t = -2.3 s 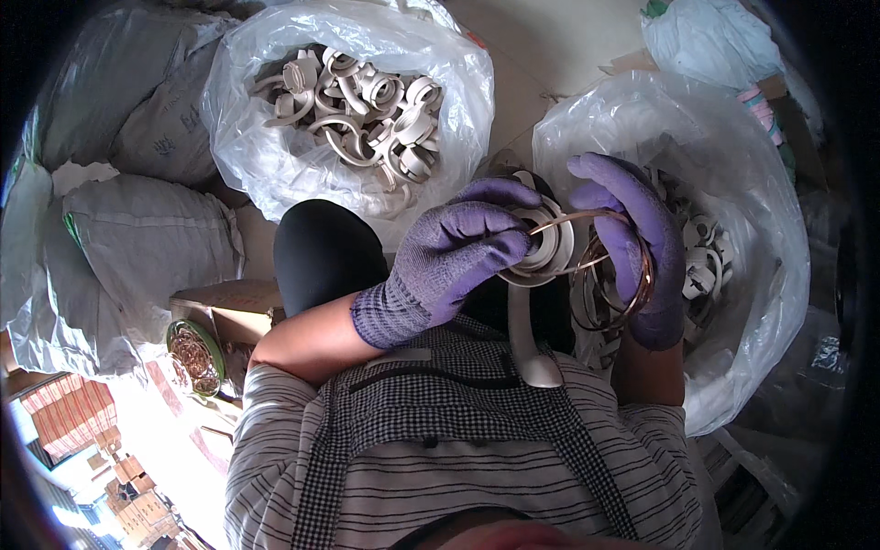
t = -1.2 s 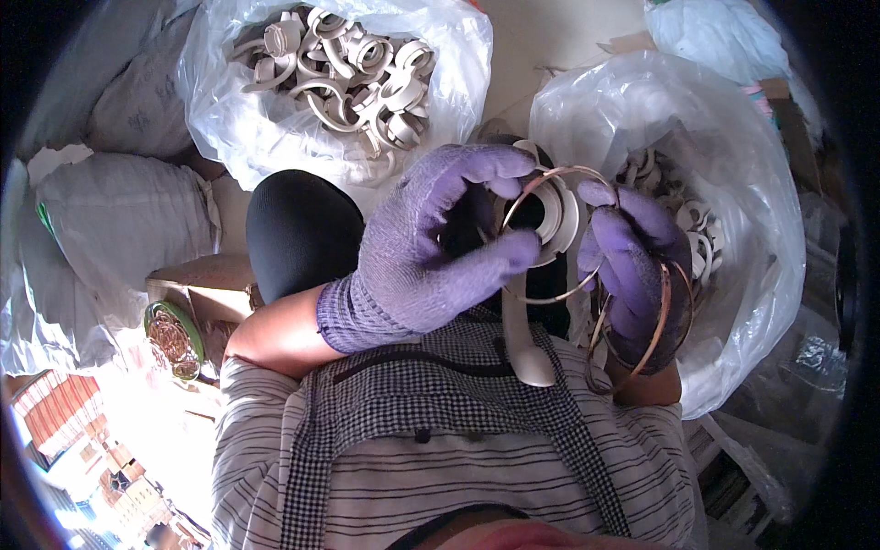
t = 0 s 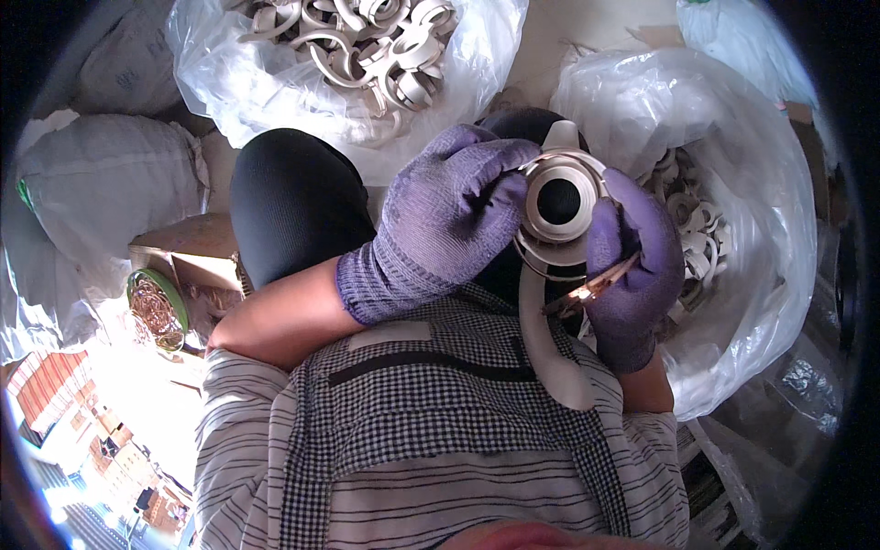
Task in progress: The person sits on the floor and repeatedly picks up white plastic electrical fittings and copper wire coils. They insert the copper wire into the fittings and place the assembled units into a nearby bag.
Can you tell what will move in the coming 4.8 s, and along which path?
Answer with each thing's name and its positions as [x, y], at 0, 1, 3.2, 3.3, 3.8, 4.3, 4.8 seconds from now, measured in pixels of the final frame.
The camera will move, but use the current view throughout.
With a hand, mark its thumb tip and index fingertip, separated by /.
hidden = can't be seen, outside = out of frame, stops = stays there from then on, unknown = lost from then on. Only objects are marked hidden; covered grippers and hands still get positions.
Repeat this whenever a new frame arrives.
white plastic fitting with handle: [558, 220] [561, 213] [560, 205] [560, 210] [553, 211] [521, 188] [520, 203]
bunch of copper rings: [594, 286] [601, 277] [612, 260] [618, 264] [606, 258] [574, 256] [585, 269]
thin copper ring: [564, 209] [565, 210] [560, 203] [559, 205] [554, 201] [523, 178] [542, 192]
left hand: [521, 191]/[531, 147] [545, 177]/[572, 140] [548, 164]/[553, 142] [534, 214]/[555, 142] [505, 247]/[561, 136] [496, 234]/[524, 128] [489, 179]/[496, 130]
right hand: [597, 208]/[611, 173] [597, 212]/[612, 178] [603, 208]/[598, 168] [598, 222]/[595, 169] [566, 256]/[592, 164] [533, 233]/[562, 130] [566, 220]/[620, 179]

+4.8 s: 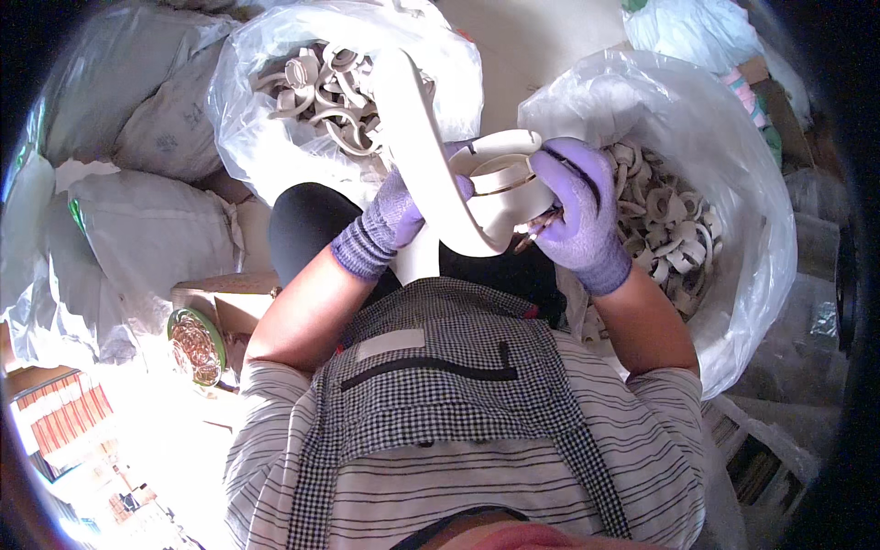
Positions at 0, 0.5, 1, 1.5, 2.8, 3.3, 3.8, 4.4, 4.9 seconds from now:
white plastic fitting with handle: [484, 195] [551, 192] [518, 192] [301, 85] hidden hidden hidden hidden hidden
white plastic fitting with handle: hidden hidden hidden hidden hidden [609, 173] [516, 210] [520, 191] [513, 189]
bunch of copper rings: [539, 227] [583, 265] [564, 266] [570, 244] hidden [606, 280] [624, 213] [556, 175] [556, 191]
thin copper ring: [498, 184] [556, 168] [526, 168] hidden hidden hidden hidden hidden hidden
left hand: [460, 184]/[465, 155] [515, 245]/[473, 173] [495, 222]/[461, 184] [314, 101]/[316, 106] [390, 115]/[387, 98] [534, 227]/[508, 110] [512, 247]/[501, 159] [507, 184]/[513, 179] [483, 171]/[501, 165]
right hand: [522, 202]/[532, 148] [563, 181]/[540, 152] [500, 204]/[491, 178] [528, 189]/[506, 176] [611, 191]/[620, 182] [599, 250]/[620, 228] [623, 180]/[605, 156] [574, 149]/[564, 122] [584, 153]/[590, 136]

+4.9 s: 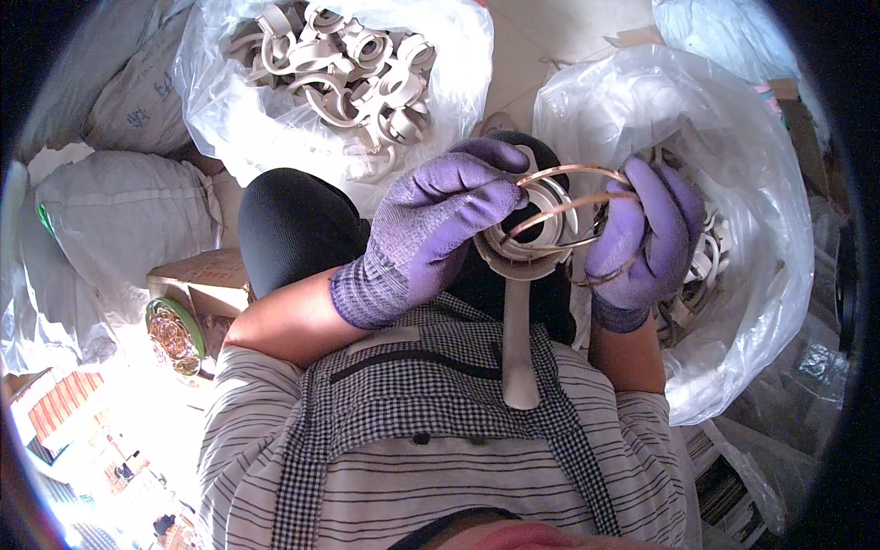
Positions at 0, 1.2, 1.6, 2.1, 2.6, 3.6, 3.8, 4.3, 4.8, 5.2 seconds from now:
white plastic fitting with handle: [523, 234] [516, 223] [479, 238] [482, 236] [535, 239] [545, 239] [541, 255] [524, 243] [526, 244] [524, 236]
bunch of copper rings: [577, 236] [546, 249] [567, 262] [595, 280] [622, 299] [612, 283] [590, 293] [599, 321] [598, 312] [591, 316]
thin copper ring: [567, 186] [147, 350] [166, 354] hidden hidden hidden hidden hidden hidden hidden
thin copper ring: hidden hidden hidden hidden [569, 215] [584, 258] [546, 283] [522, 233] [523, 239] [524, 230]
left hand: [485, 205]/[511, 195] [156, 350]/[157, 350] [167, 349]/[165, 350] [463, 256]/[437, 150] [515, 241]/[526, 206] [526, 240]/[539, 225] [552, 242]/[563, 218] [501, 222]/[507, 172] [490, 216]/[506, 182] [495, 202]/[502, 171]
right hand: [622, 194]/[634, 171] [559, 256]/[556, 234] [496, 258]/[502, 228] [483, 239]/[486, 218] [606, 200]/[582, 187] [585, 223]/[586, 186] [561, 235]/[563, 198] [569, 220]/[569, 186] [560, 227]/[568, 198] [549, 239]/[569, 202]

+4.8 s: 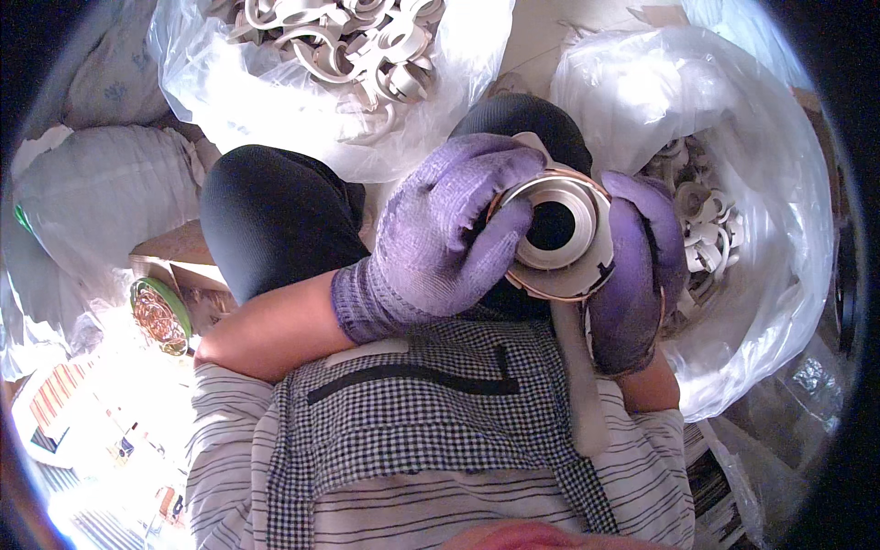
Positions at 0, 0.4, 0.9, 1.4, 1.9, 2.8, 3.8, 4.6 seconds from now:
white plastic fitting with handle: [555, 239] [553, 228] [559, 223] [561, 223] [560, 229] [562, 224] [539, 207] [643, 256]
bunch of copper rings: [630, 327] [620, 329] [622, 321] [630, 314] [617, 321] [598, 301] [579, 283] [588, 329]
thin copper ring: [553, 234] [554, 221] [567, 226] [569, 222] [561, 230] [562, 210] [539, 199] [631, 223]
left hand: [515, 202]/[539, 162] [522, 186]/[535, 148] [522, 196]/[539, 150] [528, 197]/[544, 155] [511, 236]/[535, 170] [515, 264]/[542, 167] [520, 267]/[526, 127] [521, 423]/[539, 267]
right hand: [595, 220]/[609, 188] [577, 230]/[610, 193] [613, 250]/[614, 185] [614, 255]/[617, 187] [548, 318]/[598, 185] [547, 280]/[572, 174] [527, 264]/[558, 125] [620, 239]/[651, 185]

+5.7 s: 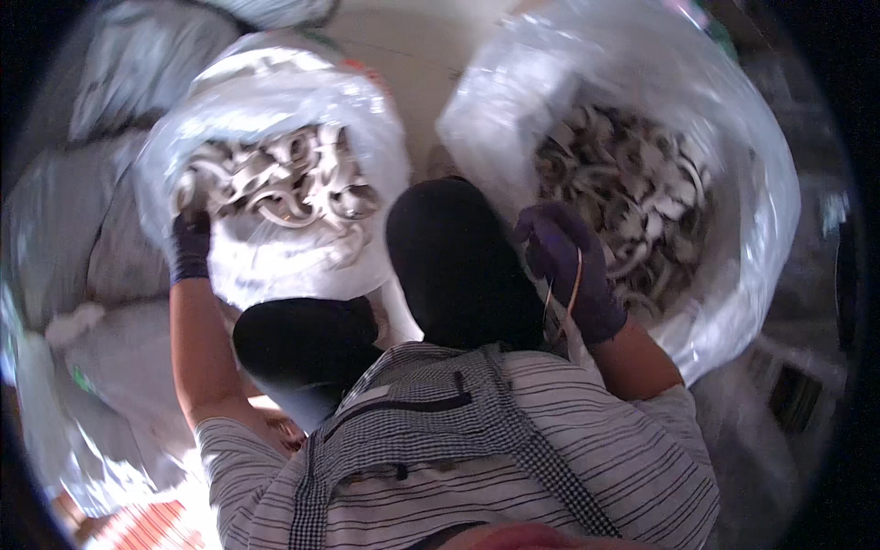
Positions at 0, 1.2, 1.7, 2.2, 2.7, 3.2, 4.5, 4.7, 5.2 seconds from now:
white plastic fitting with handle: hidden [642, 199] [450, 281] [445, 288] [443, 290] [439, 293] [448, 285] stops
bunch of copper rings: [564, 296] [642, 221] [502, 265] [461, 269] [464, 267] [476, 260] [447, 281] [447, 275] [447, 274]
left hand: [210, 199]/[206, 193] [265, 231]/[273, 209] [469, 317]/[421, 222] [447, 315]/[423, 264] [407, 289]/[415, 270] [406, 291]/[412, 274] [399, 279]/[407, 251] [394, 276]/[405, 249] [393, 281]/[408, 239]
right hand: [549, 224]/[535, 219] [642, 217]/[641, 208] [471, 238]/[447, 201] [467, 209]/[434, 161] [534, 210]/[512, 167] [533, 227]/[537, 189] [475, 230]/[462, 209] [476, 267]/[464, 202] [488, 306]/[491, 221]

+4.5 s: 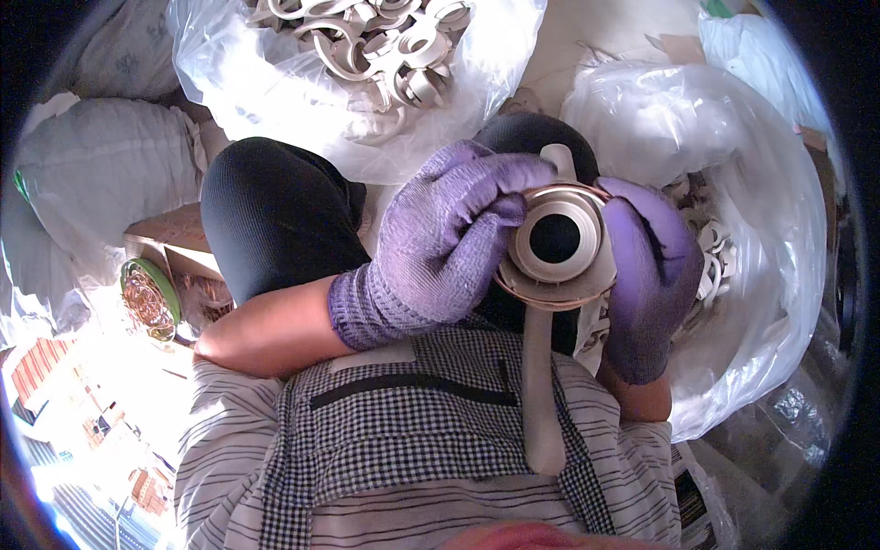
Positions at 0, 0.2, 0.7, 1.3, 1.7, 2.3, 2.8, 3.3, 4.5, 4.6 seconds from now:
white plastic fitting with handle: [554, 250] [554, 243] [553, 242] [559, 246] [564, 247] [571, 253] [555, 238] [530, 223] [614, 355] [614, 360]
bunch of copper rings: [555, 245] [565, 240] [558, 236] [560, 232] [566, 231] [571, 237] [558, 223] [532, 216] [652, 362] [649, 369]
left hand: [506, 210]/[533, 183] [506, 203]/[535, 179] [505, 210]/[548, 171] [517, 224]/[552, 173] [531, 214]/[550, 178] [528, 225]/[556, 186] [519, 285]/[559, 163] [512, 276]/[537, 159] [536, 382]/[605, 387] [537, 382]/[606, 386]
right hand: [610, 209]/[609, 179] [587, 247]/[619, 174] [563, 290]/[623, 209] [537, 326]/[582, 223] [540, 335]/[612, 215] [550, 335]/[609, 215] [539, 301]/[581, 183] [517, 271]/[572, 156] [572, 320]/[684, 355] [570, 321]/[679, 358]

